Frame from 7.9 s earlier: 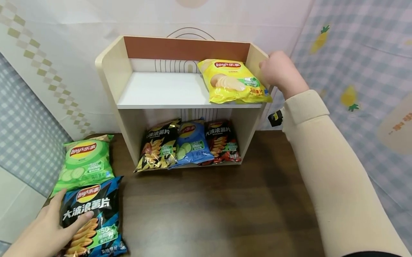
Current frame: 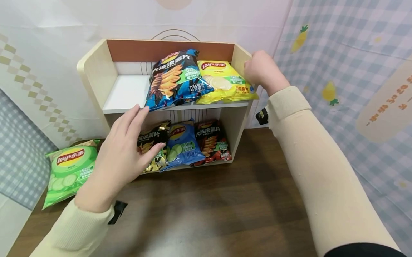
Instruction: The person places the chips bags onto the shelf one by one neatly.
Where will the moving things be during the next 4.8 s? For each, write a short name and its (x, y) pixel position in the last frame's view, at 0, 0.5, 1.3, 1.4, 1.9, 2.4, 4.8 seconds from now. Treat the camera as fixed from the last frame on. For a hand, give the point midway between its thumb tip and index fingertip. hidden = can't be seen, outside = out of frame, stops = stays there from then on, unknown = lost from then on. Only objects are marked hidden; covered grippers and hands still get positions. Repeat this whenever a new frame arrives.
green Lay's chips bag: (71, 171) (71, 171) (77, 166) (78, 167) (78, 172) (80, 181) (79, 190)
left hand: (158, 126) (117, 157) (90, 161) (90, 163) (94, 169) (94, 183) (74, 196)

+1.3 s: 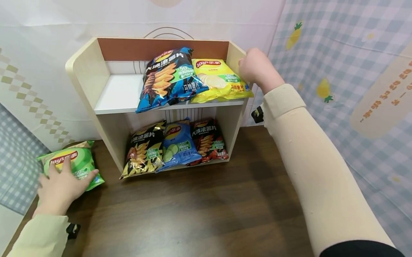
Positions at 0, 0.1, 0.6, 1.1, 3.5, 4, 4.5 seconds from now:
green Lay's chips bag: (70, 169) (70, 170) (70, 174) (73, 184) (72, 193) (54, 189) hidden
left hand: (83, 163) (84, 165) (88, 171) (88, 185) (67, 200) (49, 199) unknown

